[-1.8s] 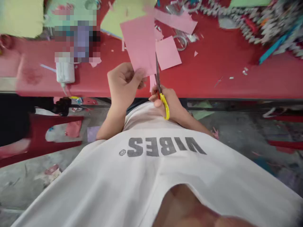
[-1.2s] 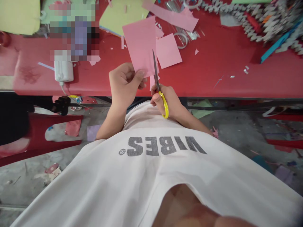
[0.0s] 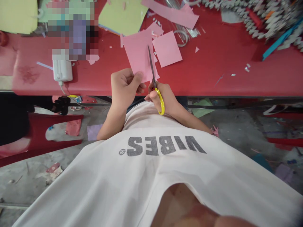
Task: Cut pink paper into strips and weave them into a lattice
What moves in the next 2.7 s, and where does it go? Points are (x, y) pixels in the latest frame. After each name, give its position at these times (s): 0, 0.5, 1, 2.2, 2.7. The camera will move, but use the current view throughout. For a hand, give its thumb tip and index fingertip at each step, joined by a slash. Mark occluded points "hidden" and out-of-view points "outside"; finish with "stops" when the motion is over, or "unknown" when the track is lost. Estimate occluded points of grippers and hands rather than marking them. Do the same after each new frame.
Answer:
yellow and red handled scissors: (156, 87) (154, 84) (154, 80) hidden (156, 92)
rectangular pink paper sheet: (139, 55) (141, 58) (140, 62) (128, 39) (133, 43)
left hand: (141, 70)/(140, 83) (144, 70)/(140, 83) (145, 71)/(141, 82) (136, 66)/(136, 77) (139, 67)/(138, 78)
right hand: (149, 93)/(150, 94) (148, 88)/(148, 92) (147, 80)/(143, 87) unknown

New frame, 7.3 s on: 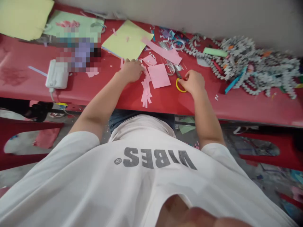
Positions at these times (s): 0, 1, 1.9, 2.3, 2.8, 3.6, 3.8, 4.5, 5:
bunch of pink paper strips: (146, 91) (142, 91) (145, 83) (146, 83) (140, 85) (144, 83) stops
narrow pink paper strip: hidden hidden hidden (146, 79) (138, 66) (138, 66) (138, 66) (148, 73) (149, 74)
narrow pink paper strip: hidden hidden hidden hidden hidden (156, 76) (158, 71) (153, 67) (152, 68)
left hand: (142, 73)/(143, 71) (146, 100)/(147, 91) (145, 88)/(146, 81) (150, 82)/(148, 82) (141, 60)/(140, 68) (135, 60)/(137, 68) (135, 60)/(138, 70) (150, 71)/(147, 75) (150, 73)/(147, 74)
right hand: (179, 79)/(185, 78) (146, 85)/(145, 83) (148, 84)/(148, 81) (149, 78)/(149, 79) (150, 87)/(150, 84) (152, 83)/(156, 83) (158, 82)/(158, 78) (152, 69)/(155, 75) (151, 70)/(154, 75)

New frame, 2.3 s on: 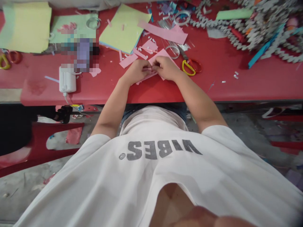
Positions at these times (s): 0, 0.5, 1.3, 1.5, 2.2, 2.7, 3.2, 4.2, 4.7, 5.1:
bunch of pink paper strips: (148, 73) (143, 77) (146, 74) stops
narrow pink paper strip: (147, 69) (137, 56) (136, 55) (136, 55) (148, 62) (149, 62) (141, 59) (138, 61) stops
narrow pink paper strip: hidden hidden (158, 63) (158, 57) (153, 53) (152, 55) (161, 41) (161, 44) (159, 47) (159, 46)
left hand: (152, 71)/(151, 72) (138, 48)/(139, 58) (131, 50)/(137, 58) (131, 49)/(138, 61) (150, 58)/(148, 63) (151, 61)/(147, 63) (137, 51)/(143, 63) (134, 52)/(141, 65) (133, 48)/(134, 57) (135, 52)/(134, 57)
right hand: (151, 67)/(151, 68) (153, 77)/(153, 74) (154, 72)/(158, 71) (160, 69)/(160, 65) (151, 55)/(156, 62) (150, 57)/(155, 63) (160, 47)/(157, 52) (162, 46)/(160, 53) (159, 53)/(160, 57) (158, 53)/(159, 58)

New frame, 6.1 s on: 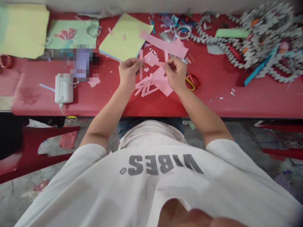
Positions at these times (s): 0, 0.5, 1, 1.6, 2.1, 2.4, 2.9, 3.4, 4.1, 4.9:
narrow pink paper strip: (141, 65) (137, 58) (148, 60) (149, 62) (154, 60) (154, 60) (154, 62) (153, 63) (154, 66) (155, 66)
narrow pink paper strip: (166, 57) (168, 48) (163, 48) (163, 47) (160, 49) (161, 50) (157, 52) (156, 53) stops
left hand: (142, 57)/(141, 63) (138, 53)/(137, 57) (148, 61)/(148, 62) (150, 62)/(148, 66) (152, 64)/(152, 62) (152, 64)/(153, 62) (152, 63)/(153, 65) (151, 63)/(152, 66) (151, 69)/(154, 69) (154, 68)/(155, 68)
right hand: (165, 62)/(165, 68) (165, 55)/(163, 58) (155, 70)/(154, 56) (163, 58)/(162, 62) (161, 58)/(161, 66) (161, 59)/(161, 66) (157, 63)/(158, 68) (156, 65)/(157, 68) stops

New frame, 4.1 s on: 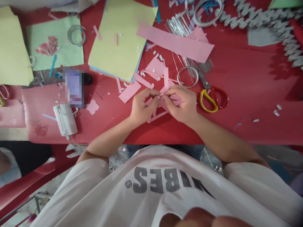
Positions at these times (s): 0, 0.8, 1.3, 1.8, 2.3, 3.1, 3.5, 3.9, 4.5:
narrow pink paper strip: (162, 94) (163, 96) (162, 95) (156, 88) (142, 85) (144, 85) (146, 86) (159, 99) (161, 101)
thin white tape roll: (188, 76) (188, 76) (188, 76) (188, 76) (188, 76) (188, 76) (188, 76) (185, 77) (181, 71)
left hand: (158, 97)/(161, 97) (162, 99)/(164, 96) (160, 98)/(160, 98) (141, 81)/(142, 85) (136, 77)/(138, 83) (138, 80)/(141, 85) (142, 83)/(143, 87) (147, 90)/(146, 91) (156, 96)/(151, 98)
right hand: (164, 97)/(164, 99) (164, 97)/(165, 101) (164, 99)/(164, 102) (164, 104)/(172, 109) (156, 161)/(151, 157) (151, 179)/(145, 180) (176, 183)/(175, 187) (187, 86)/(191, 80) (181, 82)/(180, 78)

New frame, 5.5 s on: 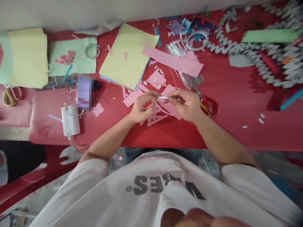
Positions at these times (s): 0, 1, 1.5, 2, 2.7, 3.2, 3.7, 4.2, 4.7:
narrow pink paper strip: (162, 110) (162, 109) (163, 109) (164, 108) (165, 111) (166, 112) (167, 112) (170, 113) (166, 106)
thin white tape roll: (164, 98) (164, 88) (164, 87) (163, 90) (174, 88) (178, 89) (177, 90) (173, 92) (176, 88)
left hand: (158, 107)/(157, 107) (160, 110)/(162, 108) (161, 111)/(164, 109) (159, 107)/(161, 105) (164, 114)/(162, 113) (164, 113)/(164, 112) (165, 113)/(166, 113) (163, 105)/(163, 105) (152, 99)/(149, 105)
right hand: (168, 100)/(166, 97) (171, 105)/(168, 98) (170, 104)/(168, 97) (174, 104)/(168, 97) (169, 100)/(171, 102) (170, 98)/(174, 102) (168, 99)/(172, 103) (166, 103)/(168, 105) (172, 98)/(173, 102)

